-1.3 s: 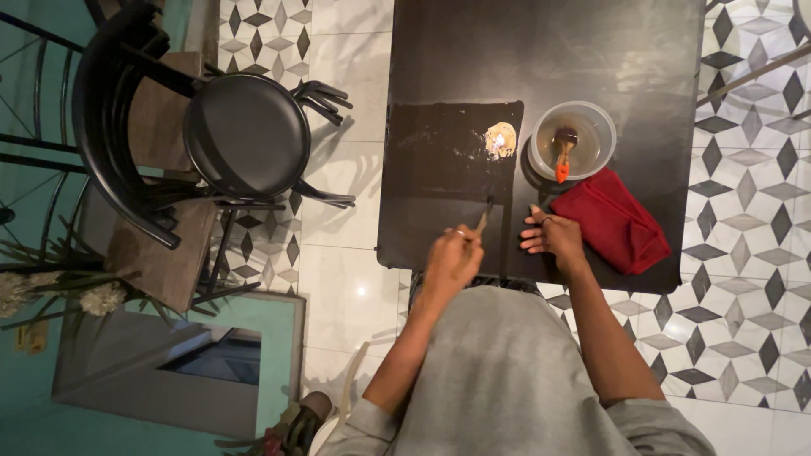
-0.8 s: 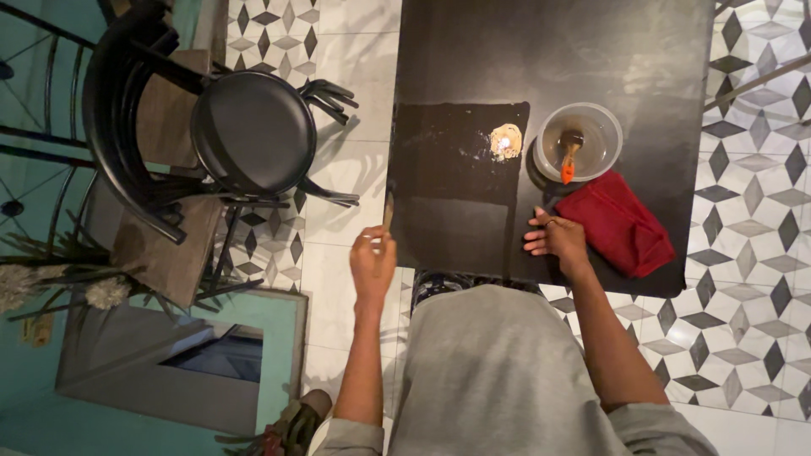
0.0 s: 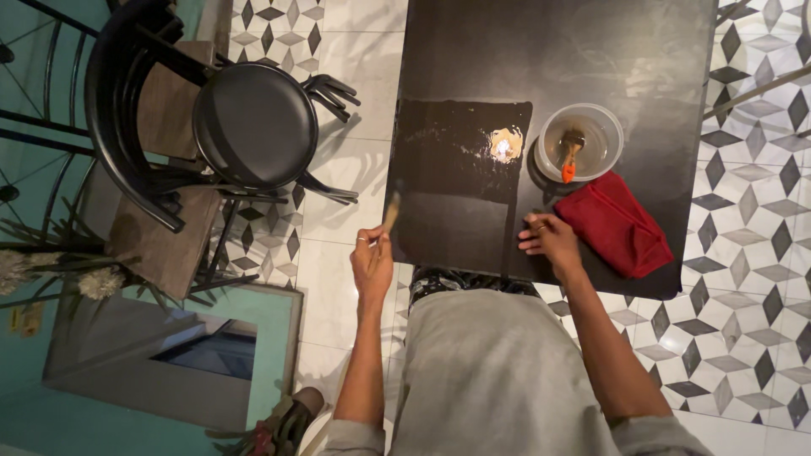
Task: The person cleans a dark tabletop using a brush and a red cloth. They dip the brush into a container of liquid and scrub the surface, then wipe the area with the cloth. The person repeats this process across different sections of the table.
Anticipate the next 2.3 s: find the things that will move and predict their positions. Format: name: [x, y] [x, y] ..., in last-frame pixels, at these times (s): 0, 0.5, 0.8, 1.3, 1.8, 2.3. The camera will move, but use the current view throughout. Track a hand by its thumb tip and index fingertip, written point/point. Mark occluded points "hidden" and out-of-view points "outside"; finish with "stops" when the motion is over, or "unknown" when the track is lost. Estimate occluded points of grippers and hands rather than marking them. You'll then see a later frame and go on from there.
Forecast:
wooden-handled paintbrush: [389, 219] [444, 227] [404, 194] [406, 169] [433, 165] [394, 212]
left hand: [385, 236]/[383, 235] [442, 238]/[440, 232] [408, 200]/[404, 196] [415, 177]/[410, 176] [430, 172]/[425, 172] [398, 228]/[394, 226]
right hand: [532, 216]/[526, 220] [491, 363]/[470, 339] [525, 340]/[505, 323] [606, 302]/[591, 283] [542, 264]/[527, 246] [535, 260]/[527, 246]

